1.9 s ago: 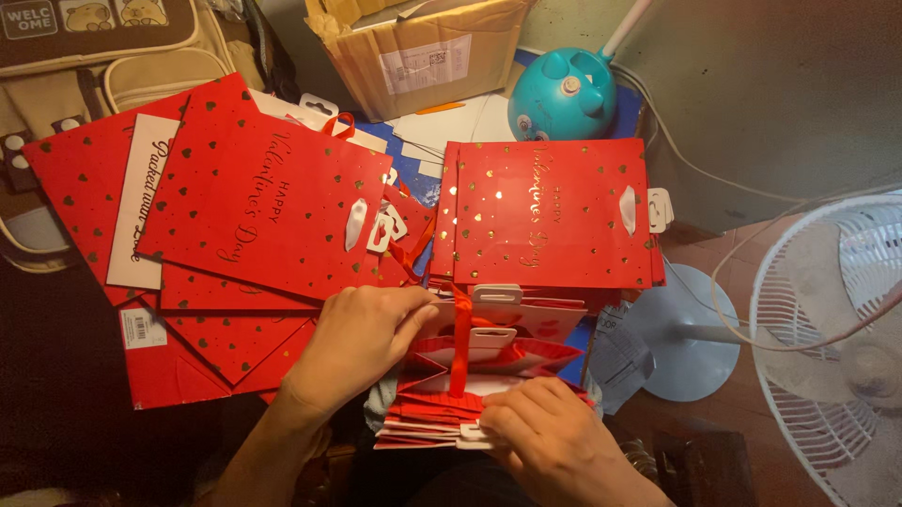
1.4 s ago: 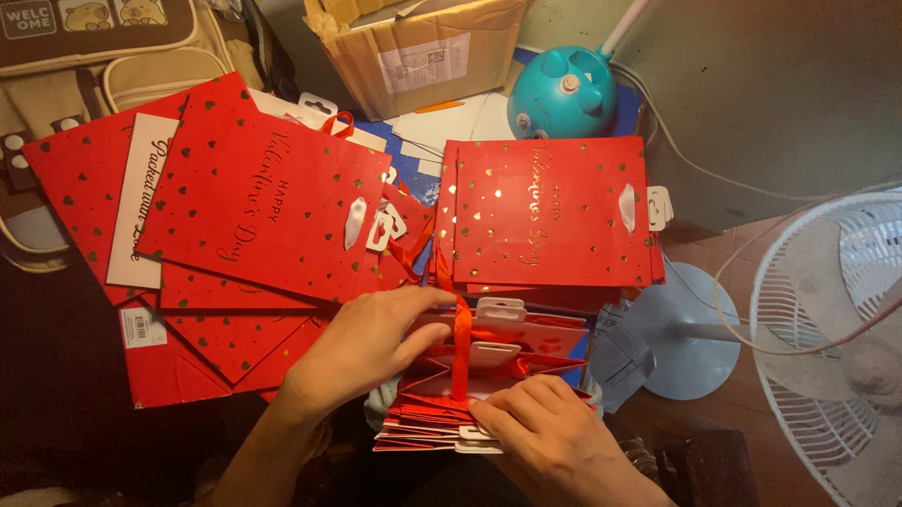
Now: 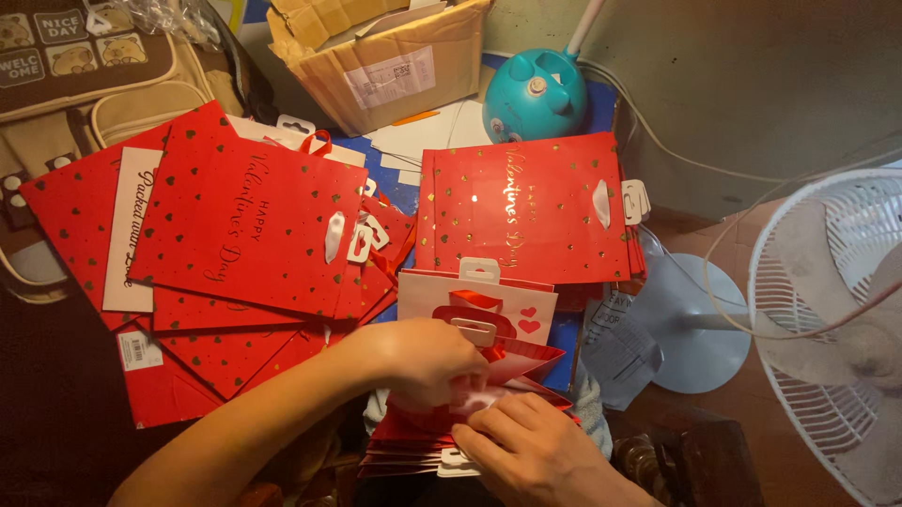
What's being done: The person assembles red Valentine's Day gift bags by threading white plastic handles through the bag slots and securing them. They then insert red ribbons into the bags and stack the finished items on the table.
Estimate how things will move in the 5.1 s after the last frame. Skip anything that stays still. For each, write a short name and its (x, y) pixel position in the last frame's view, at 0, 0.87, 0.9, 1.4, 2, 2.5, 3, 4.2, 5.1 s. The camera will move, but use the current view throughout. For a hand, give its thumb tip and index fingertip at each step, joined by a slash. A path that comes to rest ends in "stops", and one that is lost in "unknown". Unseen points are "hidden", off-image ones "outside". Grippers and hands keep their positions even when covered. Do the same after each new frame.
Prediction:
bunch of gift bags with cream 'Packed with Love' front: (472, 373) (459, 359) (459, 359) (455, 352) (453, 379) (458, 374) (455, 378) (459, 383) (523, 212)
left hand: (459, 401)/(466, 393) (435, 294)/(442, 274) (436, 291)/(443, 270) (436, 307)/(439, 284) (437, 353)/(442, 334) (447, 332)/(428, 333) (424, 378)/(416, 372) (421, 409)/(424, 383) (521, 337)/(546, 274)
right hand: (480, 463)/(460, 434) (465, 438)/(449, 384) (465, 439)/(448, 388) (454, 418)/(453, 363) (464, 430)/(454, 400) (473, 437)/(457, 408) (464, 448)/(450, 420) (469, 425)/(468, 356) (617, 234)/(622, 212)

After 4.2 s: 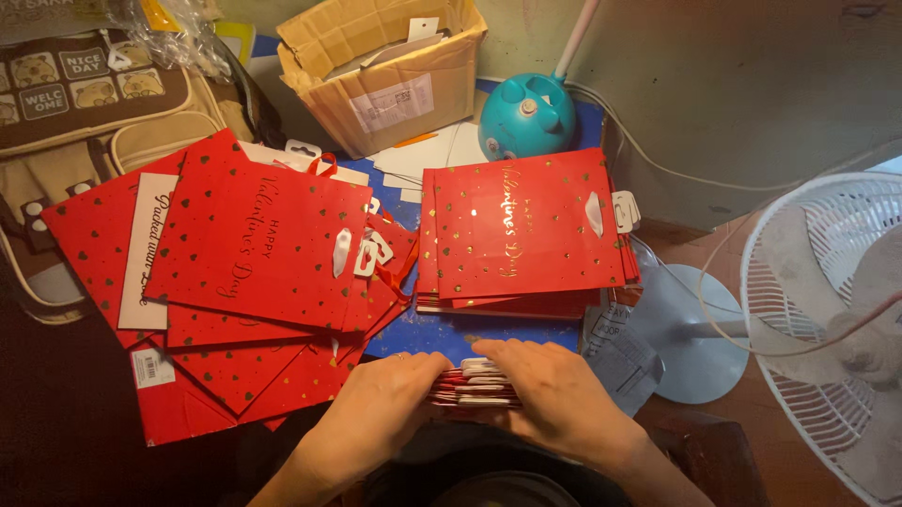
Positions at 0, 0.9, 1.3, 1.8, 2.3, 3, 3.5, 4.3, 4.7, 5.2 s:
bunch of gift bags with cream 'Packed with Love' front: (468, 384) (523, 221) (533, 218) (525, 210) stops
bunch of red 'Happy Valentine's Day' gift bags: (261, 237) (261, 237) (261, 237) (251, 222) (203, 220) (171, 225) (188, 225) (257, 224) (320, 240) (441, 287)
pile of red gift bags with barcode sticker: (204, 404) (204, 404) (204, 404) (204, 404) (204, 404) (204, 404) (204, 404) (234, 345) (229, 332) (251, 274)
left hand: (434, 404)/(437, 379) (526, 336)/(549, 273) (531, 327)/(545, 273) (360, 325)/(326, 238) (243, 262)/(227, 222) (296, 294)/(245, 234) (232, 274)/(217, 243) (351, 283)/(304, 223) (379, 313)/(388, 255) (330, 215)/(327, 194)
right hand: (482, 416)/(478, 350) (613, 235)/(617, 216) (567, 258)/(588, 215) (375, 300)/(371, 272) (350, 298)/(354, 263) (297, 305)/(311, 247) (324, 339)/(334, 300) (343, 272)/(347, 251) (400, 251)/(398, 240) (527, 296)/(527, 271)

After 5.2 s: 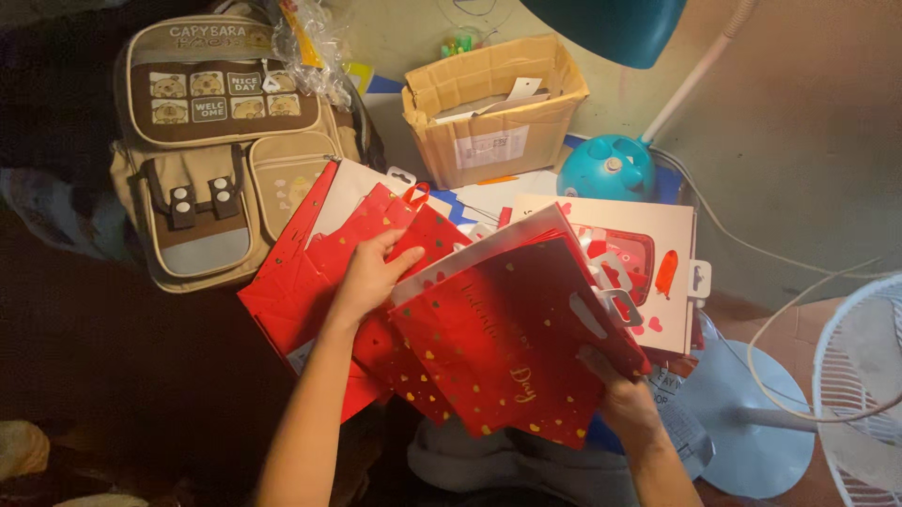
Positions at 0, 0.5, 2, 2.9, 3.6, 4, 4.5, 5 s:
bunch of red 'Happy Valentine's Day' gift bags: (510, 331) (495, 348) (586, 411) (555, 378) (562, 394) (547, 367) (543, 334) (546, 344)
left hand: (417, 247)/(414, 227) (385, 271)/(391, 254) (466, 371)/(474, 359) (452, 363)/(462, 329) (498, 398)/(482, 339) (488, 378)/(479, 343) (506, 359)/(510, 329) (513, 378)/(520, 363)
right hand: (588, 353)/(590, 329) (611, 357)/(604, 328) (704, 342)/(664, 345) (655, 335)/(624, 326) (674, 416)/(619, 348) (620, 380)/(612, 326) (562, 385)/(565, 359) (560, 447)/(552, 432)

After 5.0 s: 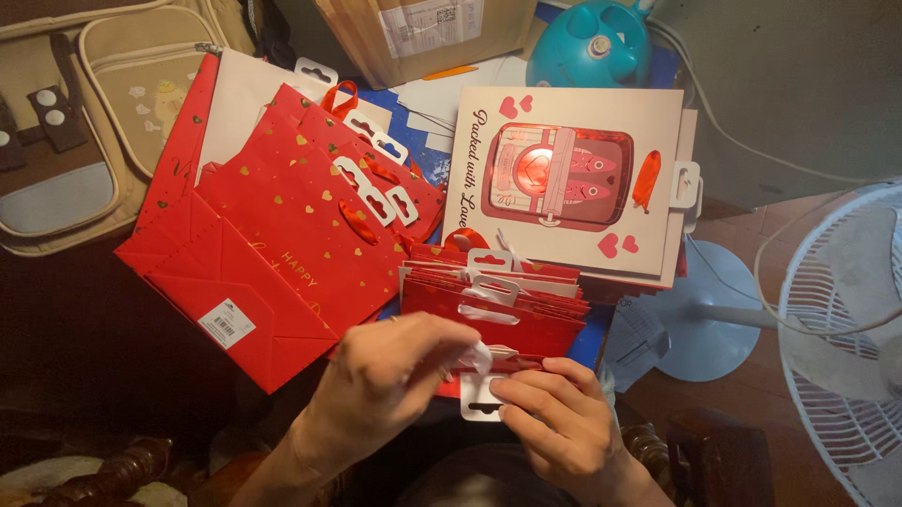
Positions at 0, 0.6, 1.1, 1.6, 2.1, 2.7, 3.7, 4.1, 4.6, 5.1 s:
bunch of red 'Happy Valentine's Day' gift bags: (490, 331) (494, 354) (496, 352) (494, 348) (495, 349) (501, 362) (496, 352) (493, 350) (494, 361) (496, 359)
left hand: (455, 357)/(463, 338) (470, 364)/(446, 359) (469, 374)/(472, 339) (458, 330)/(465, 310) (462, 377)/(468, 370) (450, 343)/(472, 311) (459, 322)/(460, 294) (460, 356)/(457, 344) (451, 396)/(447, 391) (474, 358)/(460, 353)
right hand: (517, 416)/(507, 406) (517, 473)/(513, 472) (521, 435)/(523, 418) (512, 404)/(508, 383) (504, 420)/(498, 405) (502, 443)/(503, 432) (502, 409)/(500, 395) (510, 396)/(496, 373) (502, 446)/(488, 431) (508, 416)/(497, 393)

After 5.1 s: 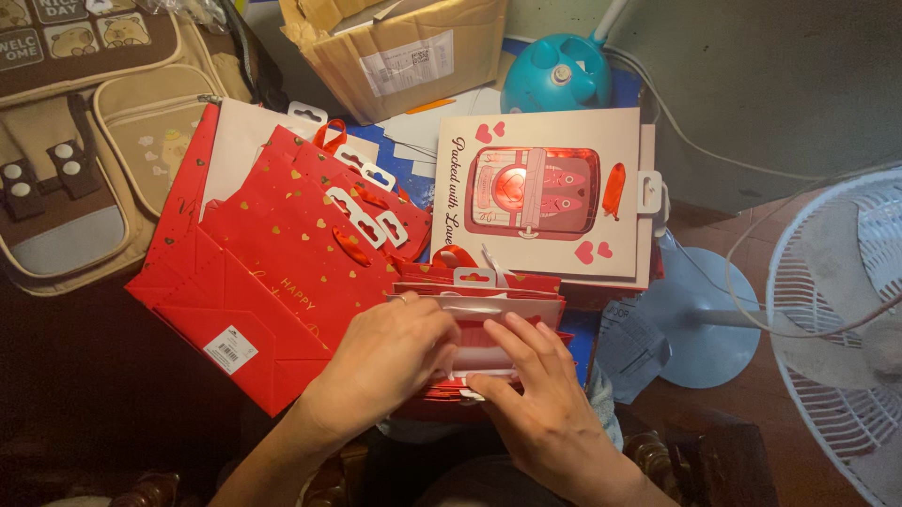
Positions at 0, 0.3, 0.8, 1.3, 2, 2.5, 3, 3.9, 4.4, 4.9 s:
bunch of red 'Happy Valentine's Day' gift bags: (476, 346) (476, 349) (477, 346) (479, 354) (481, 355) (484, 355) (477, 354) (476, 368) (474, 380) (474, 381)
left hand: (457, 348)/(444, 345) (441, 331)/(436, 324) (437, 361)/(442, 355) (476, 351)/(496, 336) (473, 369)/(475, 368) (461, 343)/(437, 345) (463, 317)/(469, 307) (468, 353)/(469, 354) (504, 406)/(511, 400) (470, 338)/(467, 317)
right hand: (490, 398)/(476, 374) (487, 407)/(473, 371) (490, 395)/(472, 362) (476, 439)/(469, 418) (484, 443)/(474, 423) (485, 409)/(484, 366) (484, 413)/(484, 372) (497, 462)/(491, 446) (481, 482)/(477, 460) (481, 479)/(479, 459)

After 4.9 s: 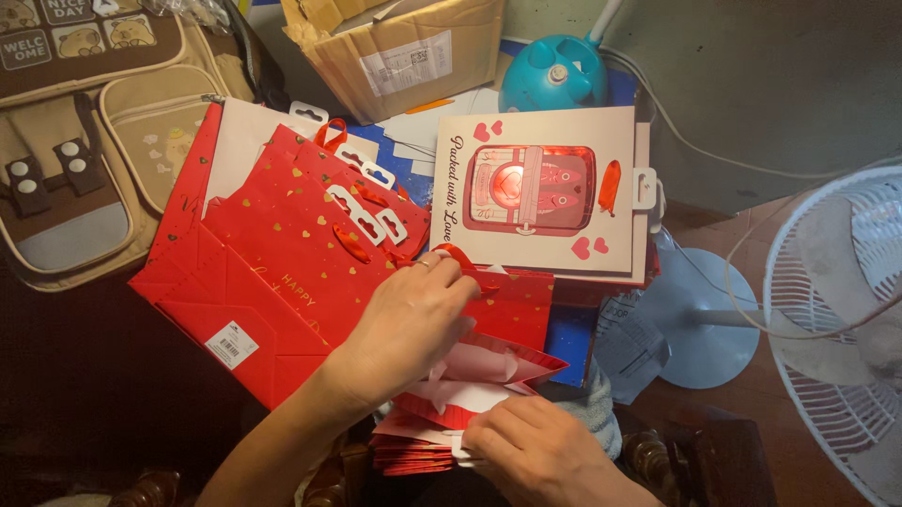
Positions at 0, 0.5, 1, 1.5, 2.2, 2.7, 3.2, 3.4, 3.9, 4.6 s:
left hand: (464, 324)/(460, 304) (449, 296)/(444, 294) (453, 336)/(448, 326) (473, 358)/(475, 341) (479, 358)/(474, 353) (481, 371)/(479, 359) (482, 367)/(467, 356) (480, 337)/(475, 337) (431, 325)/(462, 264) (435, 393)/(434, 344)
right hand: (475, 463)/(473, 443) (481, 415)/(469, 353) (480, 388)/(477, 348) (475, 423)/(469, 398) (475, 430)/(473, 406) (471, 432)/(466, 404) (471, 435)/(466, 407) (471, 432)/(468, 404) (466, 431)/(464, 403) (509, 394)/(499, 312)

